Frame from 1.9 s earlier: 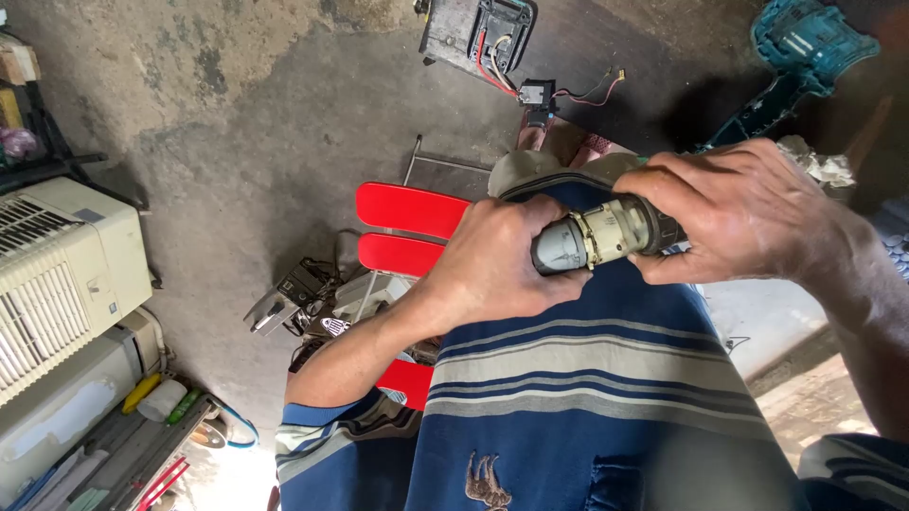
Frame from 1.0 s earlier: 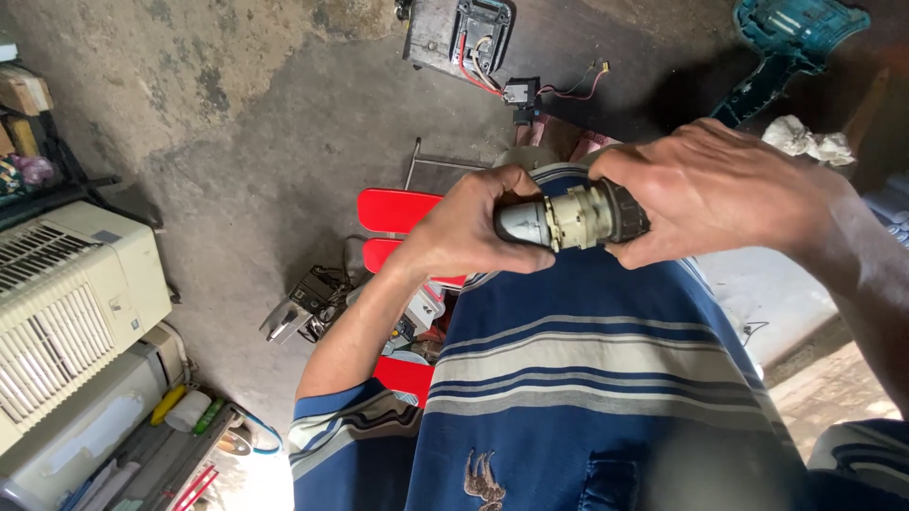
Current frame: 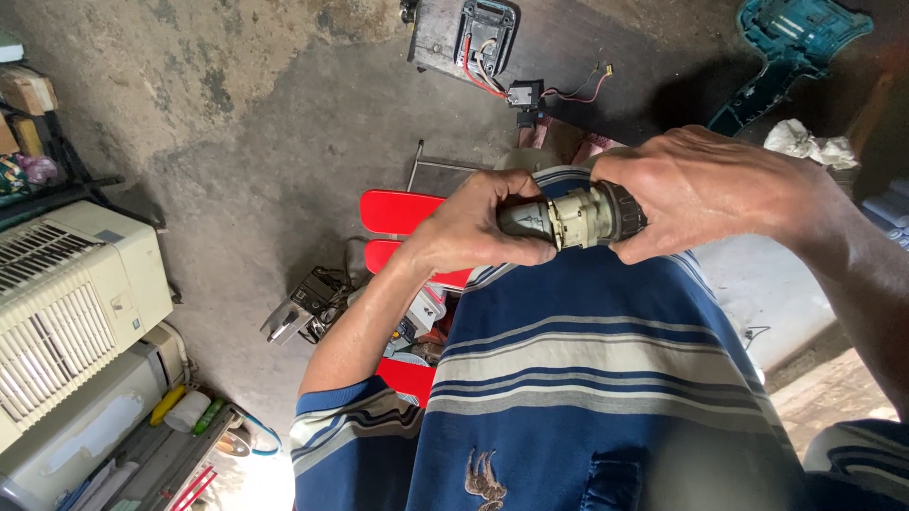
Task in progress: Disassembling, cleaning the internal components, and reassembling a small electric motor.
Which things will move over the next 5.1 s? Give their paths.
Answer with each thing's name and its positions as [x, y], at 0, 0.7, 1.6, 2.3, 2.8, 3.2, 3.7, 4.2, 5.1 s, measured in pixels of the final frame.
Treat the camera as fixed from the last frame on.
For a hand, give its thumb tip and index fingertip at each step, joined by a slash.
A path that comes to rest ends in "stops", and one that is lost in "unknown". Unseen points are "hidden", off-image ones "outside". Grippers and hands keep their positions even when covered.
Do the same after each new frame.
drill motor with cream gearbox and black chuck: [577, 219] [594, 223] [597, 222] [597, 228] [599, 233] [597, 233] [595, 231] [591, 235] [578, 232]
left hand: [542, 252]/[535, 230] [550, 268]/[537, 244] [549, 268]/[535, 235] [556, 267]/[555, 206] [558, 271]/[555, 207] [555, 270]/[554, 215] [548, 272]/[551, 219] [550, 276]/[549, 229] [561, 265]/[544, 197]
right hand: [638, 243]/[627, 200] [652, 248]/[621, 206] [653, 253]/[625, 213] [654, 247]/[638, 196] [652, 248]/[631, 195] [647, 252]/[626, 192] [647, 249]/[631, 204] [641, 255]/[627, 206] [616, 248]/[629, 187]

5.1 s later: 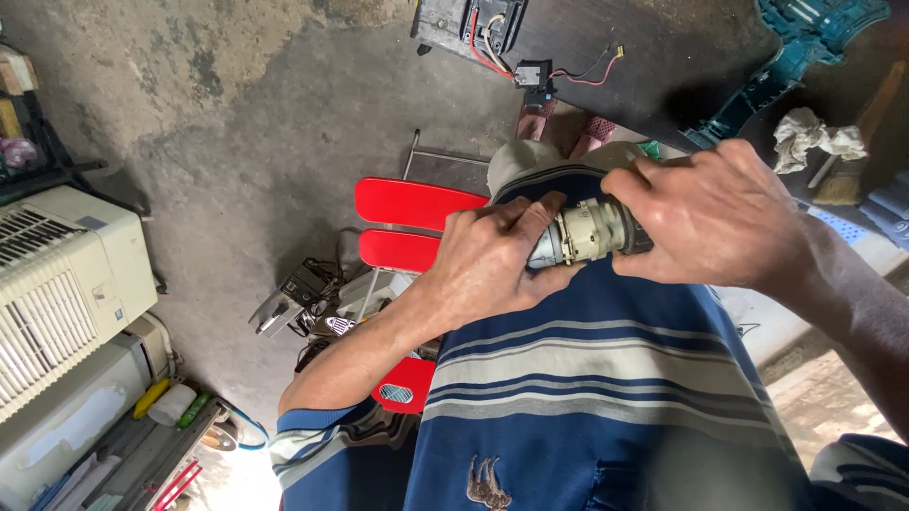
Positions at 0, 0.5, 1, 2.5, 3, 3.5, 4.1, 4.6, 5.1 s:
drill motor with cream gearbox and black chuck: [585, 231] [592, 229] [597, 226] [592, 194] [601, 197] [605, 195] [605, 190] [617, 192] [618, 195]
left hand: [569, 266]/[552, 194] [564, 258]/[555, 193] [565, 246]/[552, 187] [551, 235]/[536, 160] [564, 264]/[553, 175] [558, 271]/[567, 209] [558, 257]/[557, 203] [556, 250]/[559, 178] [559, 253]/[550, 179]
right hand: [623, 248]/[639, 185] [609, 238]/[622, 178] [611, 210]/[618, 177] [645, 179]/[649, 114] [677, 189]/[653, 107] [708, 199]/[658, 112] [712, 206]/[655, 118] [720, 218]/[656, 143] [730, 223]/[662, 157]

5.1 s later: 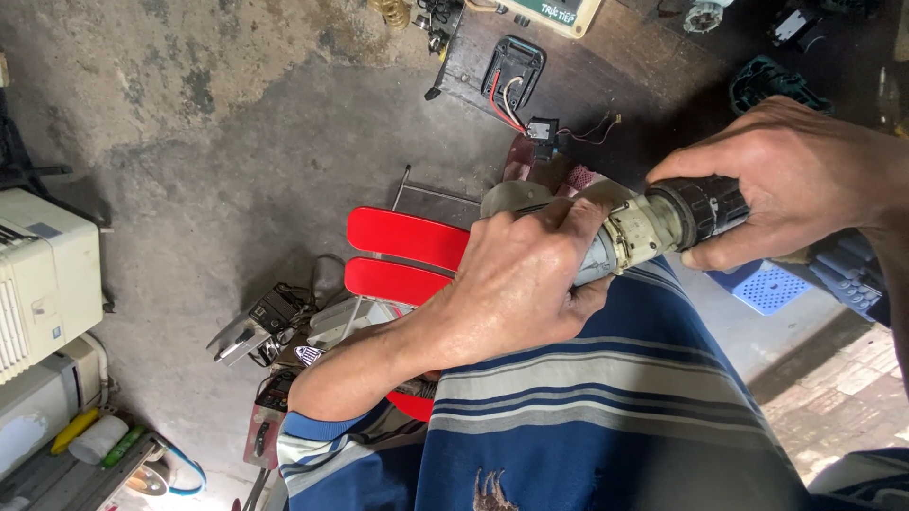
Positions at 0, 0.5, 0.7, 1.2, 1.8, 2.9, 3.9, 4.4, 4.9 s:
right hand: [720, 263]/[665, 203] [712, 263]/[673, 204] [714, 263]/[669, 215] [717, 262]/[665, 217] [706, 261]/[662, 220] [703, 259]/[656, 208] [668, 246]/[641, 188] [670, 254]/[660, 175] [677, 238]/[658, 172]

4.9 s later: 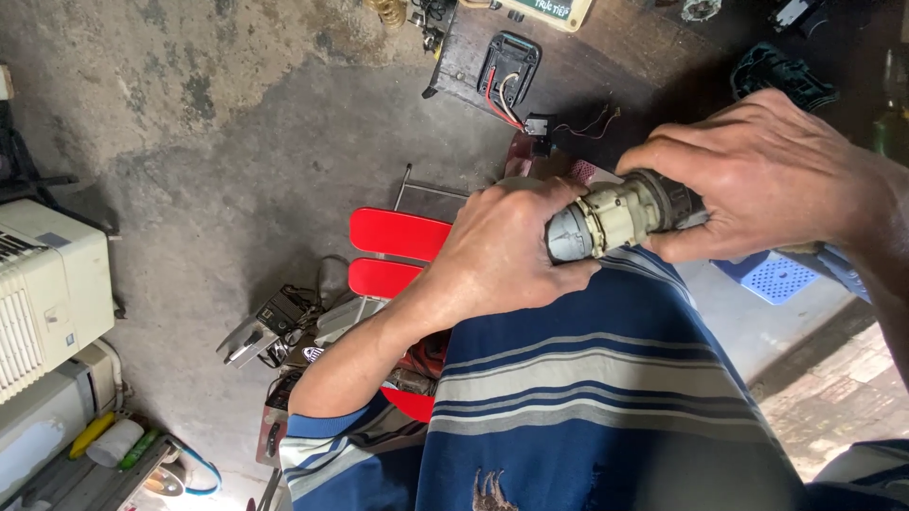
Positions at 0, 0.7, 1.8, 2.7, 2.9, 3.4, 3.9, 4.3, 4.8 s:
drill motor with cream gearbox and black chuck: [612, 217] [621, 223] [625, 222] [630, 221] [629, 221] [626, 211] [632, 211] [630, 212] [627, 219]
left hand: [581, 265]/[578, 208] [584, 262]/[578, 203] [580, 256]/[583, 194] [578, 260]/[584, 213] [578, 259]/[587, 211] [583, 258]/[589, 214] [591, 254]/[593, 220] [586, 252]/[585, 210] [583, 252]/[595, 196]
right hand: [668, 231]/[647, 165] [680, 246]/[638, 189] [682, 244]/[641, 194] [680, 255]/[671, 232] [680, 254]/[670, 232] [682, 258]/[649, 181] [692, 258]/[635, 192] [690, 255]/[632, 196] [676, 259]/[636, 203]

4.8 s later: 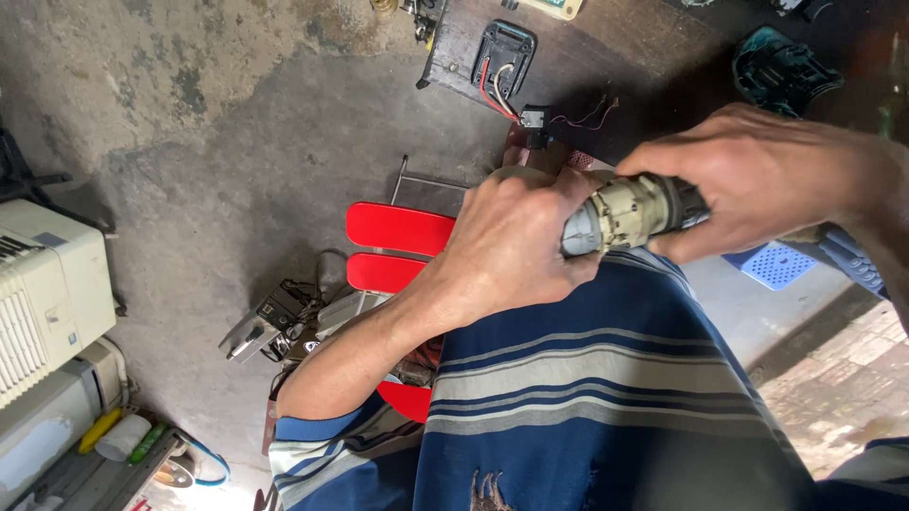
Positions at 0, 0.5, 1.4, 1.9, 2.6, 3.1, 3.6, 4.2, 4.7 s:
drill motor with cream gearbox and black chuck: [623, 212] [614, 220] [612, 226] [613, 226] [614, 225] [613, 224] [620, 221] [617, 225] [592, 225]
left hand: [578, 247]/[589, 189] [584, 254]/[589, 194] [573, 255]/[581, 192] [573, 257]/[582, 191] [571, 256]/[586, 192] [569, 255]/[586, 192] [577, 251]/[587, 210] [595, 261]/[587, 211] [574, 260]/[570, 209]
right hand: [676, 250]/[634, 193] [660, 249]/[659, 197] [656, 248]/[659, 188] [659, 257]/[654, 191] [668, 263]/[657, 220] [665, 260]/[652, 216] [665, 261]/[647, 227] [661, 266]/[656, 234] [642, 240]/[638, 174]

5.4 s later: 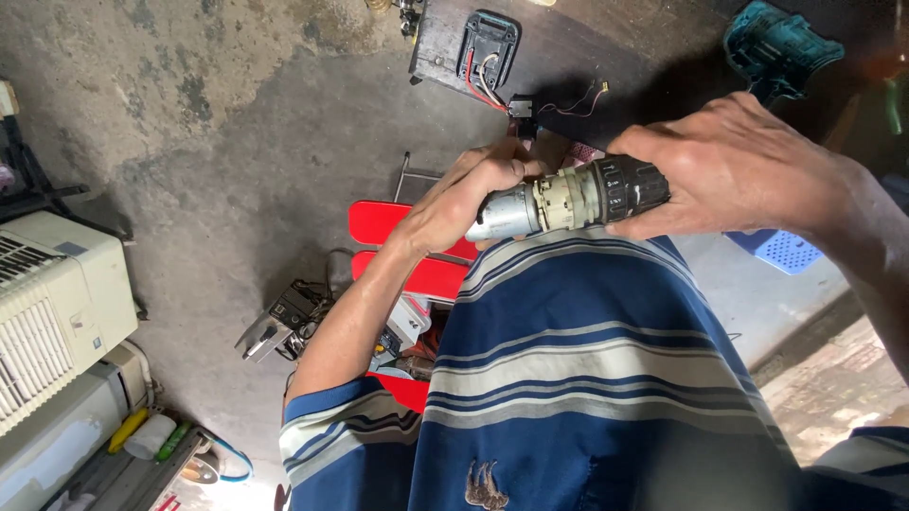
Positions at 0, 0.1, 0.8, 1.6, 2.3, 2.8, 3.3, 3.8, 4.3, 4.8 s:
drill motor with cream gearbox and black chuck: [564, 200] [563, 200] [577, 205] [589, 215] [603, 218] [594, 216] [588, 219] [580, 220] stops
left hand: [512, 168]/[534, 188] [514, 171]/[539, 187] [560, 245]/[549, 202] [563, 248]/[559, 186] [574, 251]/[557, 187] [571, 251]/[551, 198] [562, 252]/[557, 207] [559, 254]/[554, 203] [555, 253]/[549, 210] [556, 252]/[556, 211]
right hand: [630, 227]/[633, 157] [629, 227]/[634, 159] [592, 211]/[622, 152] [591, 197]/[635, 157] [601, 192]/[643, 155] [598, 182]/[635, 154] [593, 195]/[631, 163] [618, 196]/[630, 162] [620, 189]/[625, 161] [631, 202]/[625, 166]

